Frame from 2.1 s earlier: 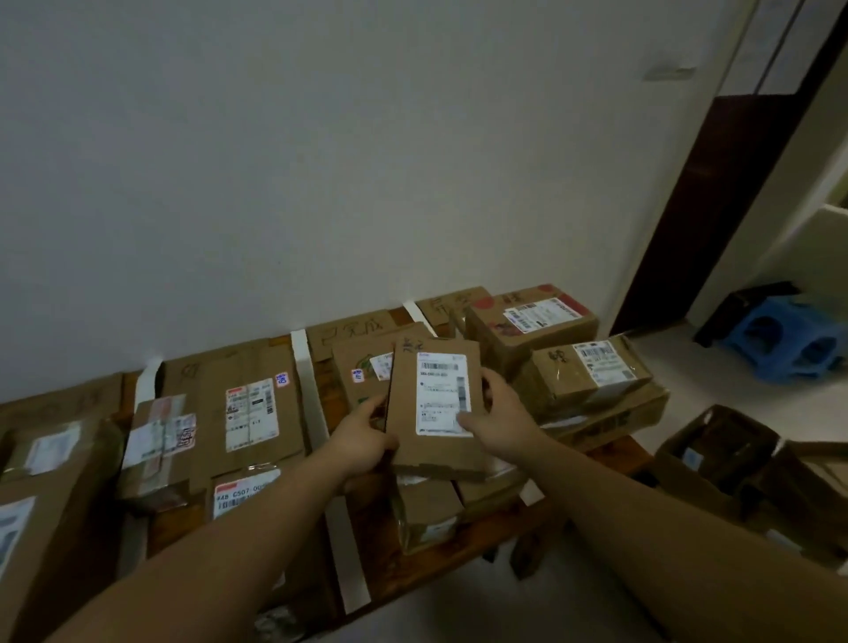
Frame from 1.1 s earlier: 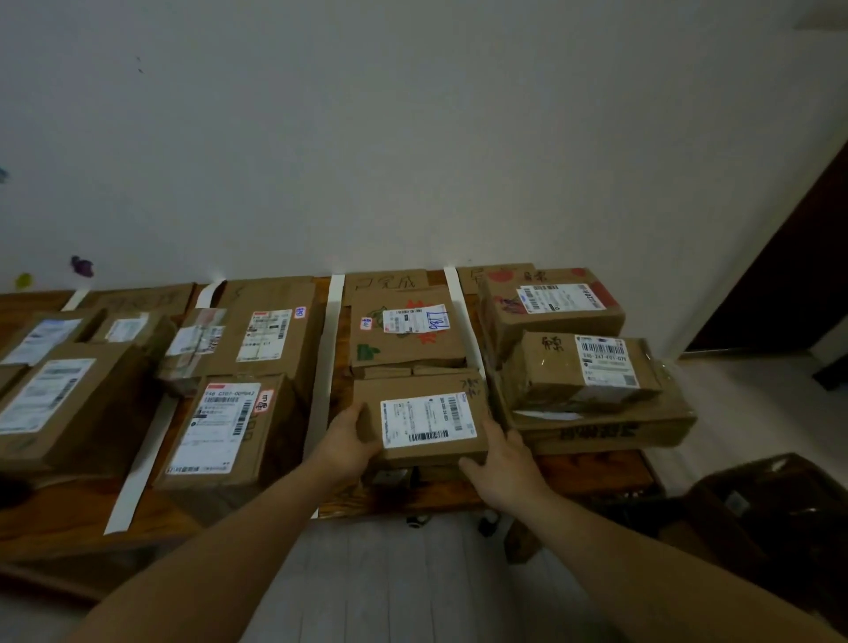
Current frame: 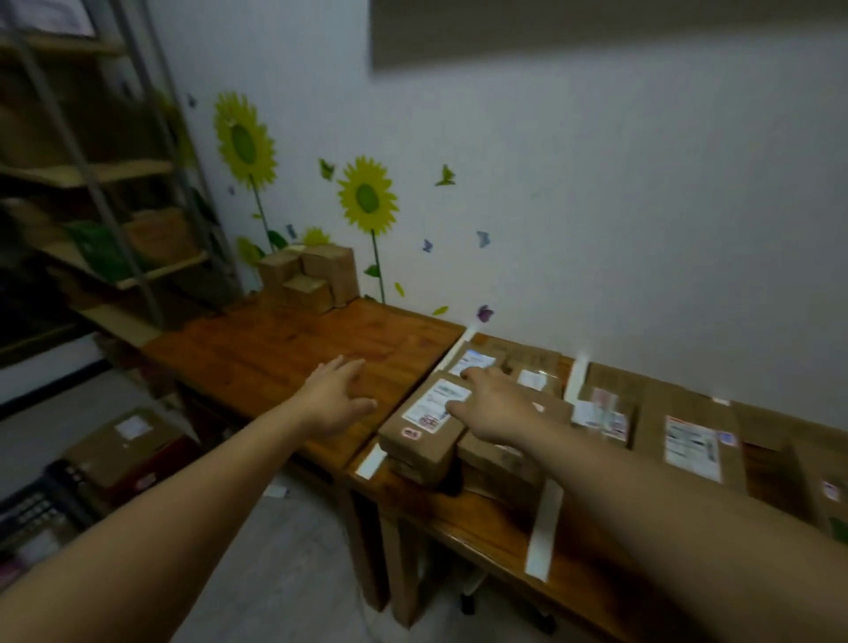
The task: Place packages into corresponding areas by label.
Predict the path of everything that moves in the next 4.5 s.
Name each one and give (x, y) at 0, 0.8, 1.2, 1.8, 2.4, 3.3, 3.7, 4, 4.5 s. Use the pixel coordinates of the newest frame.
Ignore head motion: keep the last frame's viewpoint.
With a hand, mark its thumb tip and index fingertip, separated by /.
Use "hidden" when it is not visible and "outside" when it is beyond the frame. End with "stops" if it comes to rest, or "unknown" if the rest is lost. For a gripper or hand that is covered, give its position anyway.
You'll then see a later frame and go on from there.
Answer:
small taped cardboard box with torn white label: (307, 293) (307, 293) (307, 293) (307, 286) (290, 313) (271, 250) (335, 307) (397, 365) (593, 411)
left hand: (379, 396)/(362, 353) (246, 303)/(237, 283) (245, 284)/(244, 267) (295, 288)/(296, 279) (274, 308)/(275, 313) (258, 255)/(266, 235) (320, 308)/(340, 285) (374, 361)/(405, 329) (560, 398)/(587, 362)
right hand: (445, 399)/(462, 370) (302, 298)/(319, 290) (286, 280)/(302, 275) (300, 298)/(314, 283) (291, 310)/(304, 317) (269, 265)/(282, 252) (323, 326)/(351, 314) (384, 392)/(422, 384) (584, 442)/(653, 445)

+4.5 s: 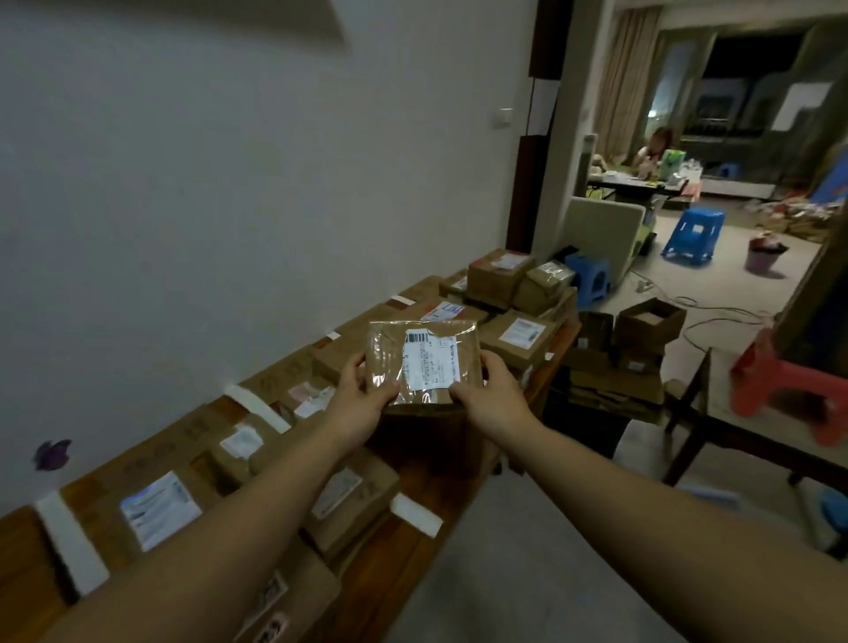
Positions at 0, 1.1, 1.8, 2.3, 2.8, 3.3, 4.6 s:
small taped cardboard box with torn white label: (424, 363) (466, 281) (466, 306) stops
left hand: (397, 381)/(365, 345) (467, 287)/(455, 282) (474, 307)/(474, 301) (441, 303)/(407, 302) (271, 516)/(160, 538) outside unknown
right hand: (450, 382)/(468, 344) (487, 274)/(482, 261) (483, 290)/(470, 282) (446, 292)/(428, 283) (313, 421)/(274, 398) outside unknown

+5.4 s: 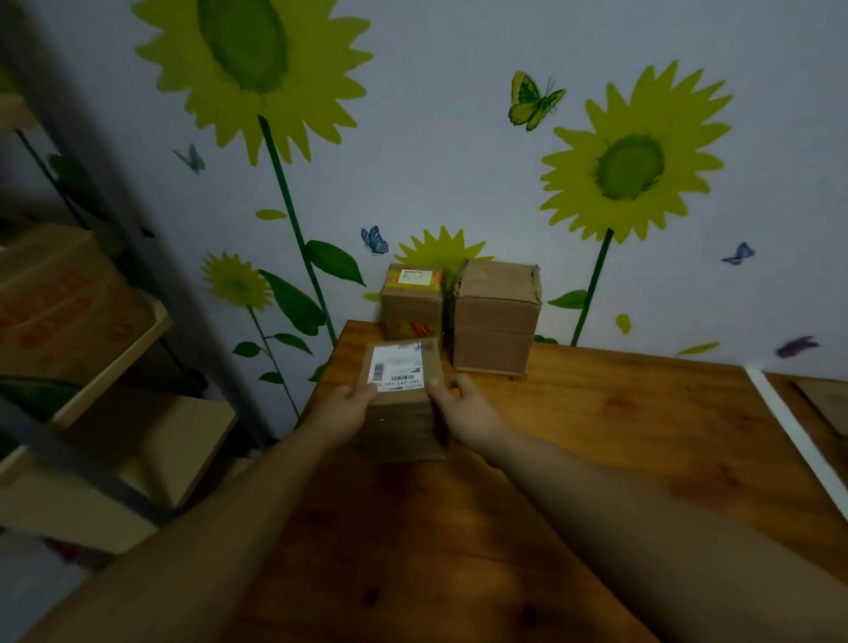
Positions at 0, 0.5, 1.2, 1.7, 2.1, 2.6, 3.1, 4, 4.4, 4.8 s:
oblong cardboard box with white label and blue scribble: (401, 395) (488, 331) outside outside outside outside outside outside outside outside
left hand: (373, 378)/(370, 394) (438, 408)/(419, 350) outside outside outside outside outside outside outside outside
right hand: (429, 375)/(434, 382) (506, 412)/(537, 384) outside outside outside outside outside outside outside outside

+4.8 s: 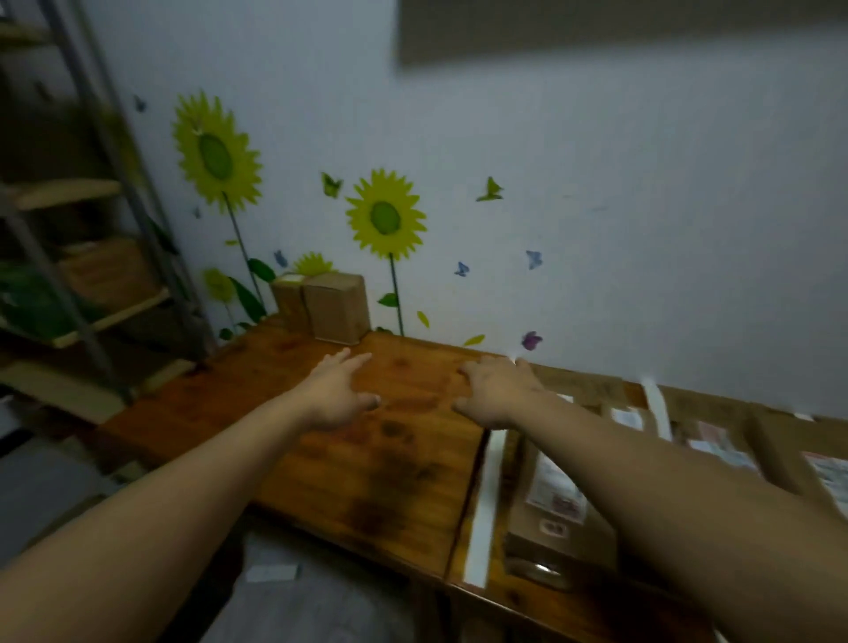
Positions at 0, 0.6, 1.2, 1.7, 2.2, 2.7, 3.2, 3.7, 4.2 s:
larger creased cardboard box with white label: (337, 306) (337, 306) (340, 308) (343, 317) (333, 357) (338, 297) (382, 293) (499, 328) (641, 390)
left hand: (383, 392)/(369, 344) (279, 310)/(269, 284) (308, 292)/(312, 270) (304, 290)/(299, 291) (295, 336)/(295, 341) (291, 308)/(286, 289) (312, 309)/(314, 282) (409, 345)/(411, 306) (564, 391)/(563, 365)
right hand: (447, 399)/(460, 373) (332, 310)/(347, 292) (323, 301)/(341, 274) (317, 293)/(348, 280) (313, 331)/(328, 341) (319, 304)/(337, 291) (333, 311)/(358, 293) (423, 368)/(463, 343) (609, 440)/(666, 407)

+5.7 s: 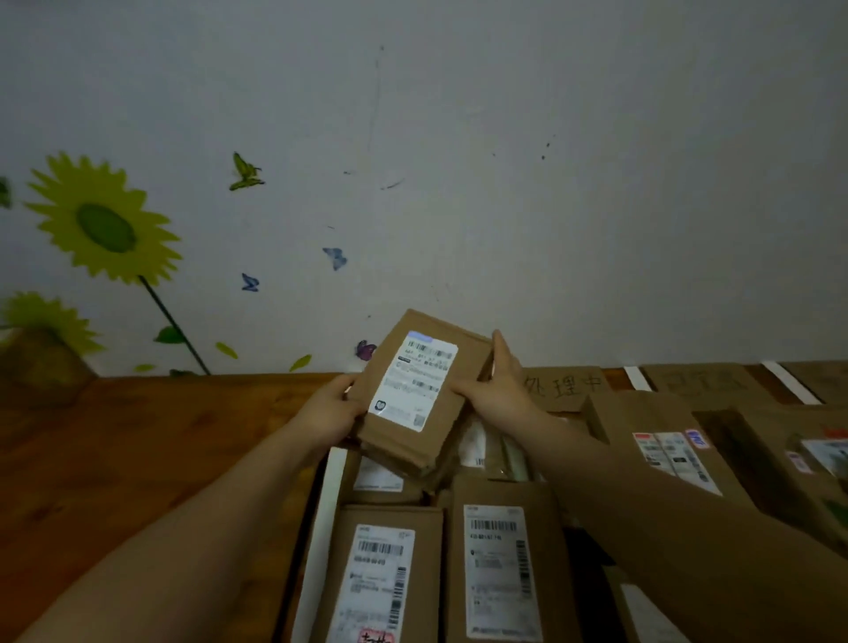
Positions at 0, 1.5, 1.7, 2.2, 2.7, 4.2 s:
larger creased cardboard box with white label: (419, 390) (426, 442) (424, 448) (425, 455) (420, 453) hidden
left hand: (367, 393)/(372, 379) (411, 446)/(394, 401) (411, 448)/(394, 402) (410, 460)/(396, 410) (407, 452)/(390, 399) outside
right hand: (447, 379)/(489, 329) (438, 451)/(450, 409) (435, 460)/(450, 412) (431, 470)/(442, 419) (416, 446)/(430, 405) outside

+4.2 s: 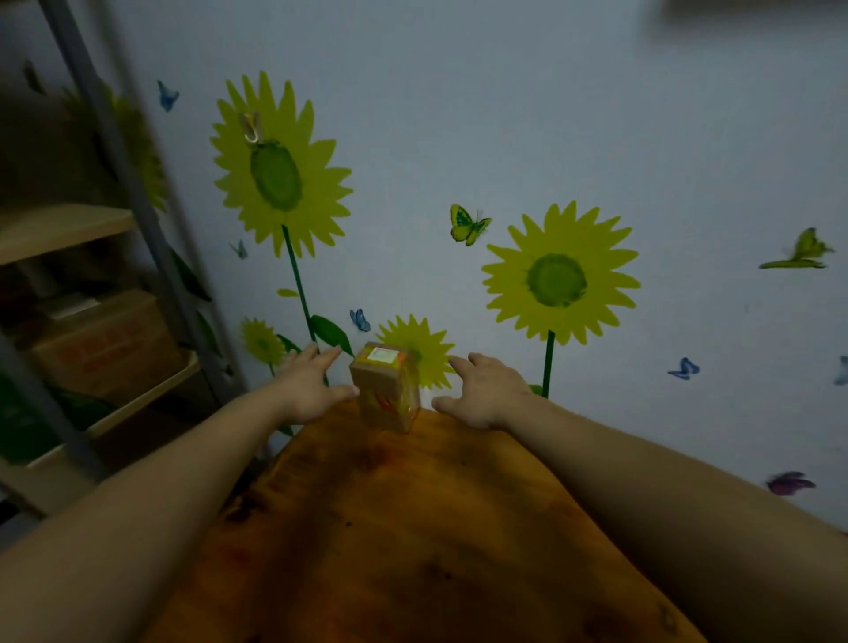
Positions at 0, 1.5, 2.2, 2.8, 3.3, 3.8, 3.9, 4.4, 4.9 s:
cardboard box with yellow-orange tape: (386, 386) (406, 362) (466, 377) (440, 331) (700, 462) hidden hidden hidden hidden
left hand: (360, 384)/(336, 339) (380, 356)/(372, 347) (411, 379)/(412, 383) (327, 443)/(322, 361) (580, 633)/(558, 494) unknown
right hand: (428, 396)/(451, 353) (395, 374)/(421, 335) (484, 409)/(503, 407) (410, 468)/(455, 368) outside unknown

